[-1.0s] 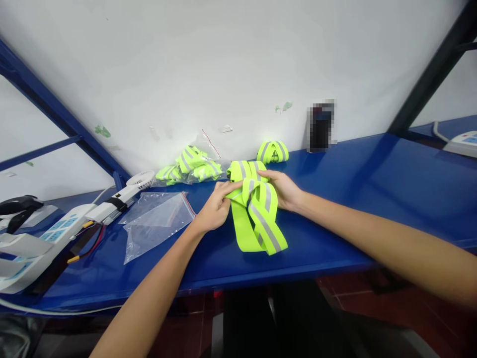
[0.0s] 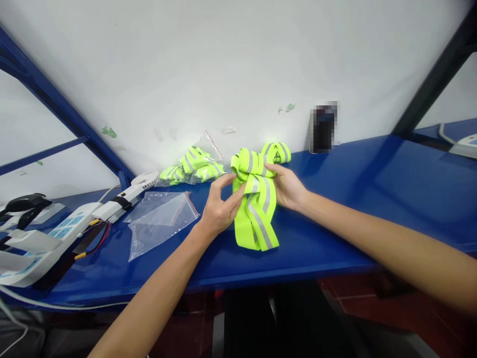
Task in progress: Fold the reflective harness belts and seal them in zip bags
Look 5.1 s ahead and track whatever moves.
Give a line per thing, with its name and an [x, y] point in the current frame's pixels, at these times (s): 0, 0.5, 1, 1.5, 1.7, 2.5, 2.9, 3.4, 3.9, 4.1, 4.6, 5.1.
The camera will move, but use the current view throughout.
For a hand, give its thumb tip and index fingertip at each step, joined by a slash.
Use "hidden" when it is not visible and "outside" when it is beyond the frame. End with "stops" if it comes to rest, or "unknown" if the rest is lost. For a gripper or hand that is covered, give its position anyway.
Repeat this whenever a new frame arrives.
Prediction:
neon yellow reflective harness belt: [254, 195] [254, 196] [254, 194] [252, 199] [255, 200] [255, 194] [248, 194] [245, 190] [243, 198] [241, 203] [240, 214] [244, 223]
left hand: [239, 197]/[250, 187] [240, 193]/[246, 195] [248, 202]/[243, 200] [243, 199]/[245, 195] [237, 201]/[242, 195] [233, 187]/[230, 178] [235, 183]/[227, 185] [224, 178]/[225, 173] [224, 182]/[229, 172] [222, 185]/[223, 172] [222, 186]/[230, 183] [223, 192]/[223, 191]
right hand: [263, 165]/[252, 161] [263, 167]/[257, 164] [267, 162]/[260, 160] [262, 167]/[256, 165] [262, 168]/[257, 167] [265, 164]/[261, 162] [259, 169]/[254, 161] [261, 167]/[257, 159] [255, 177]/[249, 172] [251, 182]/[244, 177] [247, 194]/[239, 183] [249, 198]/[237, 187]

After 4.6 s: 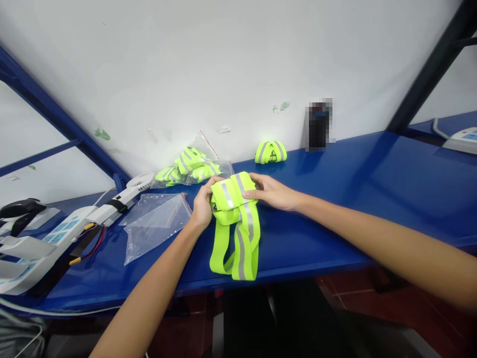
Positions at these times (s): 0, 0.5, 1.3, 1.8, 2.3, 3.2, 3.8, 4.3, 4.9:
neon yellow reflective harness belt: [236, 214] [240, 224] [244, 199] [244, 201] [244, 203] [241, 205] [241, 208] [235, 206] [240, 209]
left hand: [217, 187]/[225, 183] [218, 193]/[218, 192] [235, 189]/[238, 188] [237, 190]/[240, 187] [238, 188]/[241, 180] [251, 203]/[249, 186] [226, 184]/[242, 181] [220, 176]/[237, 178] [230, 179]/[242, 180]
right hand: [242, 194]/[234, 183] [245, 197]/[233, 187] [256, 172]/[247, 164] [255, 170]/[248, 162] [254, 173]/[252, 166] [248, 174]/[246, 166] [246, 195]/[237, 176] [248, 206]/[233, 176] [249, 200]/[239, 184]

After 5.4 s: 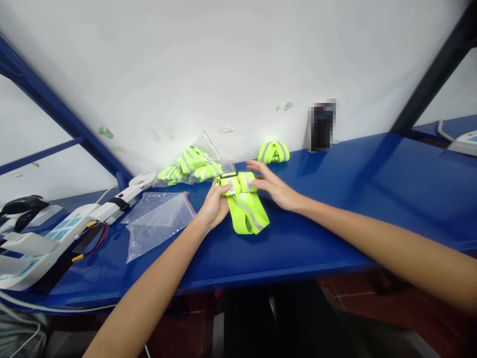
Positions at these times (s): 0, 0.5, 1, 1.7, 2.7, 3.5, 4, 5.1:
neon yellow reflective harness belt: [243, 200] [238, 193] [237, 189] [234, 186] [243, 192] [255, 176] [252, 175] [239, 211]
clear zip bag: [159, 225] [159, 225] [159, 225] [159, 225] [159, 225] [159, 225] [174, 215] [210, 208]
left hand: [234, 185]/[232, 174] [231, 182]/[216, 173] [232, 182]/[216, 169] [230, 187]/[216, 169] [232, 194]/[231, 170] [194, 219]/[192, 189] [209, 213]/[199, 182] [223, 181]/[240, 179]
right hand: [252, 182]/[244, 164] [244, 193]/[248, 187] [241, 187]/[243, 193] [246, 187]/[250, 174] [250, 186]/[243, 176] [256, 185]/[256, 166] [259, 185]/[254, 168] [256, 213]/[231, 207]

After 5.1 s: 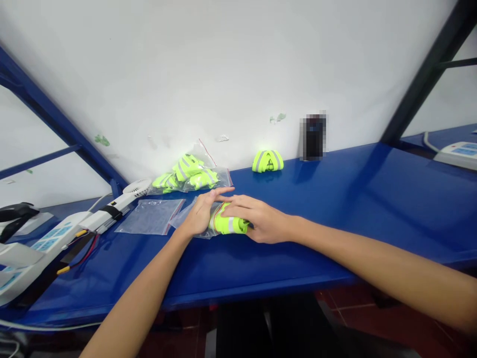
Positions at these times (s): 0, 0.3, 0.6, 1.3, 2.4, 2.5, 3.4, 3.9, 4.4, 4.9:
neon yellow reflective harness belt: [231, 221] [227, 222] [236, 202] [234, 194] [231, 205] [231, 206] [224, 199] [224, 203] [231, 209] [239, 226]
clear zip bag: [198, 220] [196, 223] [208, 200] [217, 198] [223, 207] [223, 208] [221, 199] [223, 201] [231, 210] [234, 226]
left hand: [215, 190]/[233, 188] [207, 184]/[232, 181] [204, 193]/[208, 180] [236, 206]/[226, 184] [239, 214]/[237, 193] [239, 213]/[238, 193] [226, 198]/[229, 195] [230, 208]/[233, 191] [215, 189]/[222, 193] [235, 207]/[236, 196]
right hand: [248, 222]/[223, 217] [240, 229]/[219, 218] [244, 212]/[230, 192] [236, 205]/[237, 182] [238, 210]/[231, 202] [238, 209]/[232, 204] [240, 199]/[235, 187] [246, 183]/[242, 186] [249, 195]/[247, 177] [246, 201]/[238, 189]

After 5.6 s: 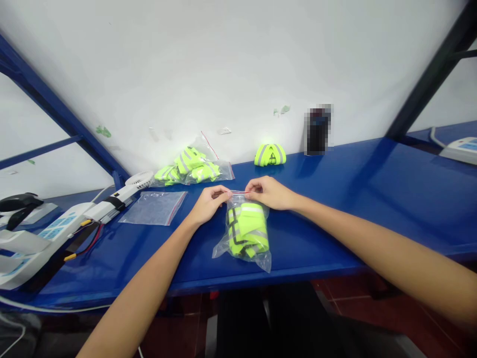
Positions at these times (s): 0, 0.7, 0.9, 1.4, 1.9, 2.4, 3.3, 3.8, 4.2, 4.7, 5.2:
neon yellow reflective harness belt: [247, 230] [248, 229] [247, 230] [247, 229] [247, 228] [247, 227] [246, 229] [246, 231] [244, 230] [241, 232] [228, 239]
clear zip bag: [245, 228] [246, 227] [245, 228] [245, 227] [245, 226] [246, 226] [245, 228] [245, 230] [243, 227] [240, 230] [230, 236]
left hand: [233, 193]/[232, 198] [232, 191]/[229, 198] [231, 191]/[228, 199] [229, 191]/[228, 193] [229, 190]/[228, 193] [233, 193]/[232, 195] [237, 194]/[235, 197] [240, 197]/[239, 199] [233, 193]/[232, 196] [229, 197]/[219, 201] [211, 181]/[215, 188]
right hand: [246, 196]/[246, 198] [246, 194]/[245, 198] [246, 194]/[244, 198] [246, 194]/[245, 197] [245, 193]/[242, 197] [244, 195]/[242, 196] [243, 197]/[241, 199] [245, 198]/[245, 203] [255, 194]/[264, 198] [249, 197]/[269, 197] [249, 227]/[224, 213]

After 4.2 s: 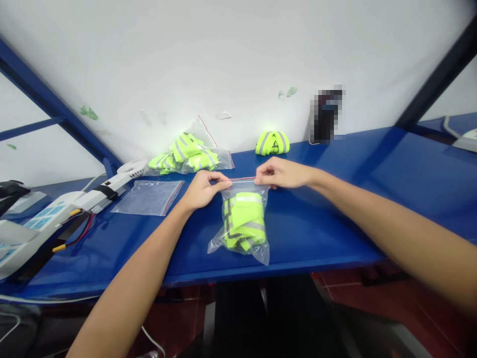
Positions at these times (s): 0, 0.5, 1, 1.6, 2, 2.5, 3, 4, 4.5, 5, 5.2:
neon yellow reflective harness belt: [244, 222] [240, 224] [227, 231] [228, 153] stops
clear zip bag: [242, 219] [239, 222] [228, 228] [228, 155] [235, 153] stops
neon yellow reflective harness belt: [272, 143] [272, 143] [272, 143] [272, 143] [266, 145] [262, 173] [255, 226] [242, 228] [242, 236] [238, 234] [237, 239]
left hand: [232, 183]/[231, 186] [227, 188]/[217, 192] [208, 169]/[213, 178] [212, 181]/[214, 184] [218, 183]/[222, 179] [219, 178]/[223, 182] [236, 191]/[239, 193] [222, 187]/[225, 161] [228, 183]/[226, 172] [218, 172]/[227, 178] [212, 167]/[232, 170]
right hand: [256, 184]/[265, 189] [249, 188]/[271, 188] [249, 219]/[223, 204] [238, 159]/[238, 149] [261, 131]/[263, 131] [264, 163]/[250, 154] [260, 199]/[245, 191] [244, 185]/[237, 169] [242, 181]/[232, 170] [246, 189]/[240, 150] [248, 192]/[230, 183]

